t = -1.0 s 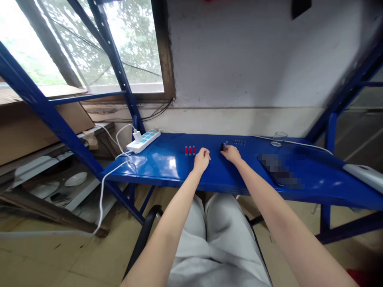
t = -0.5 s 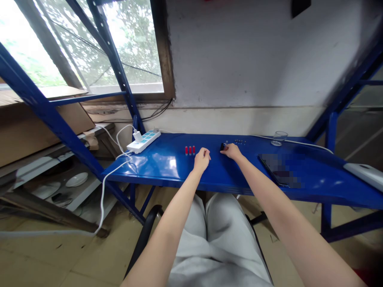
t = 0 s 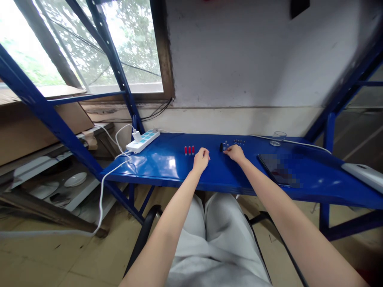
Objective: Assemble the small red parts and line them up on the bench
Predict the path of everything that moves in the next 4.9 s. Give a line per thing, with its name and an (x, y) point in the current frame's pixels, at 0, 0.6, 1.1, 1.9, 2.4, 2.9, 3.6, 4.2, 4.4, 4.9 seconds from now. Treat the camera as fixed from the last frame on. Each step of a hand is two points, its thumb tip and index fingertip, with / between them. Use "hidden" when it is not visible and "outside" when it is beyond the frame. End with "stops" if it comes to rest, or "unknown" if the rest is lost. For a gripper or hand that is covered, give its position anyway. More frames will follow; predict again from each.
small red tube: (193, 150) (193, 150) (193, 150) (193, 150) (194, 150) (212, 146) (212, 152) (210, 152) (209, 151) (211, 154)
left hand: (207, 151)/(209, 154) (207, 152)/(209, 154) (211, 154)/(213, 156) (195, 147)/(195, 146) (194, 147)/(195, 149) (209, 144)/(210, 143) (209, 152)/(210, 151) (207, 152)/(208, 151) (205, 151)/(206, 150) (208, 152)/(208, 152)
right hand: (224, 152)/(226, 153) (224, 152)/(226, 152) (225, 151)/(224, 151) (219, 154)/(218, 155) (219, 154)/(218, 155) (220, 151)/(218, 152) (217, 151)/(217, 157) (216, 153)/(214, 152) (217, 152)/(215, 155) (218, 151)/(216, 151)

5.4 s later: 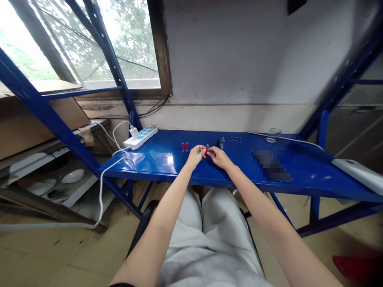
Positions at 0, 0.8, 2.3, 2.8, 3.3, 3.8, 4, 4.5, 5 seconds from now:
small red tube: (207, 151) (218, 148) stops
small red tube: (187, 146) (187, 146) (187, 146) (187, 146) (187, 146) (187, 146) (187, 146) (193, 145) (206, 146)
small clear plastic piece: (208, 146) hidden (223, 148) (223, 148) (223, 145) hidden hidden hidden hidden
left hand: (206, 149)/(206, 149) (205, 149)/(205, 150) (205, 151)/(206, 151) (204, 151)/(206, 152) (211, 155)/(213, 156) (192, 139)/(189, 139) (189, 142)/(187, 142) (195, 141)/(194, 144) (202, 144)/(205, 146)
right hand: (208, 153)/(207, 153) (216, 151)/(218, 152) (222, 150)/(223, 151) (222, 150)/(223, 152) (226, 150)/(227, 148) (224, 147)/(223, 146) (223, 147)/(222, 146) (223, 147)/(222, 146) (211, 147)/(212, 149)

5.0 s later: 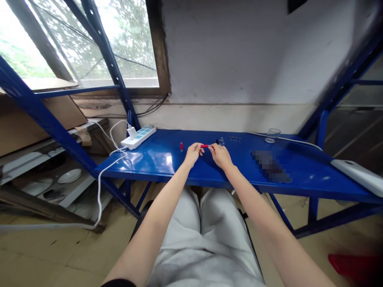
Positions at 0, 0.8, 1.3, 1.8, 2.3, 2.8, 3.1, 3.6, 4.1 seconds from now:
small red tube: (204, 147) (202, 147) (196, 147) (202, 150) (205, 152) (206, 152) (206, 153) (217, 149) (217, 149)
left hand: (201, 144)/(204, 147) (198, 146)/(201, 146) (193, 144)/(196, 145) (201, 145)/(203, 147) (205, 149)/(205, 151) stops
right hand: (210, 148)/(210, 149) (208, 150)/(208, 146) (210, 149)/(210, 151) (206, 152)/(205, 152) (206, 153)/(205, 154) (207, 153)/(206, 154) (206, 154)/(204, 154) (216, 152)/(218, 153) (218, 152)/(219, 154)

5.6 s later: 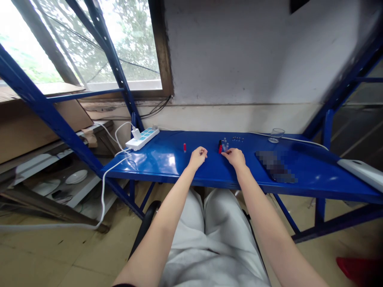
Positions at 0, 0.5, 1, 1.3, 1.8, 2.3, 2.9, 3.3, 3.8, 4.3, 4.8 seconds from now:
small red tube: (185, 147) (185, 147) (185, 147) (188, 146) (192, 143) (202, 148) (204, 151) (203, 150) (203, 149) (195, 146) (200, 151)
left hand: (206, 152)/(207, 153) (206, 151)/(207, 152) (189, 136)/(187, 132) (188, 143)/(185, 139) (189, 140)/(192, 142) (198, 145)/(201, 146) (201, 148)/(204, 149) (200, 147)/(202, 148) (204, 151)/(204, 148) (196, 145)/(195, 145) (201, 153)/(200, 154)
right hand: (223, 153)/(226, 155) (237, 146)/(232, 145) (227, 149)/(221, 151) (224, 150)/(219, 153) (221, 151)/(216, 153) (210, 153)/(210, 151) (209, 153)/(210, 154) (209, 153)/(207, 149) (210, 154)/(207, 149) (208, 152)/(207, 150) (203, 154)/(204, 155)

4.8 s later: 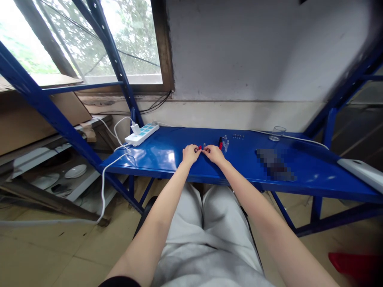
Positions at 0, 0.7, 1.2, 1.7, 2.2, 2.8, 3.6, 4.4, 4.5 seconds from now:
left hand: (201, 150)/(200, 151) (193, 148)/(196, 143) (200, 150)/(203, 146) (194, 144)/(195, 141) (195, 145)/(197, 142) (197, 144)/(199, 141) (203, 148)/(206, 138) (203, 148)/(201, 149) (203, 148)/(202, 150)

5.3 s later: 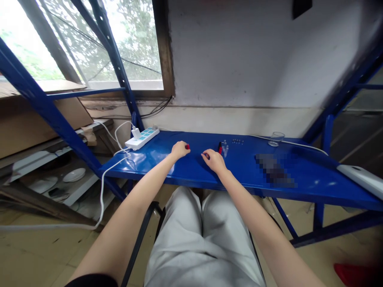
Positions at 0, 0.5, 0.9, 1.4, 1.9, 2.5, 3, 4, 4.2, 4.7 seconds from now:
left hand: (190, 151)/(188, 151) (187, 151)/(185, 152) (187, 150)/(184, 152) (205, 150)/(205, 145) (218, 157)/(222, 150) (214, 155)/(214, 156) (213, 153)/(215, 154) (212, 153)/(219, 146) (214, 157)/(222, 149) (211, 157)/(219, 147)
right hand: (203, 154)/(203, 155) (213, 148)/(209, 148) (238, 147)/(237, 144) (228, 157)/(227, 156) (226, 156)/(227, 156) (225, 156)/(226, 156) (225, 156)/(226, 156) (219, 156)/(221, 158) stops

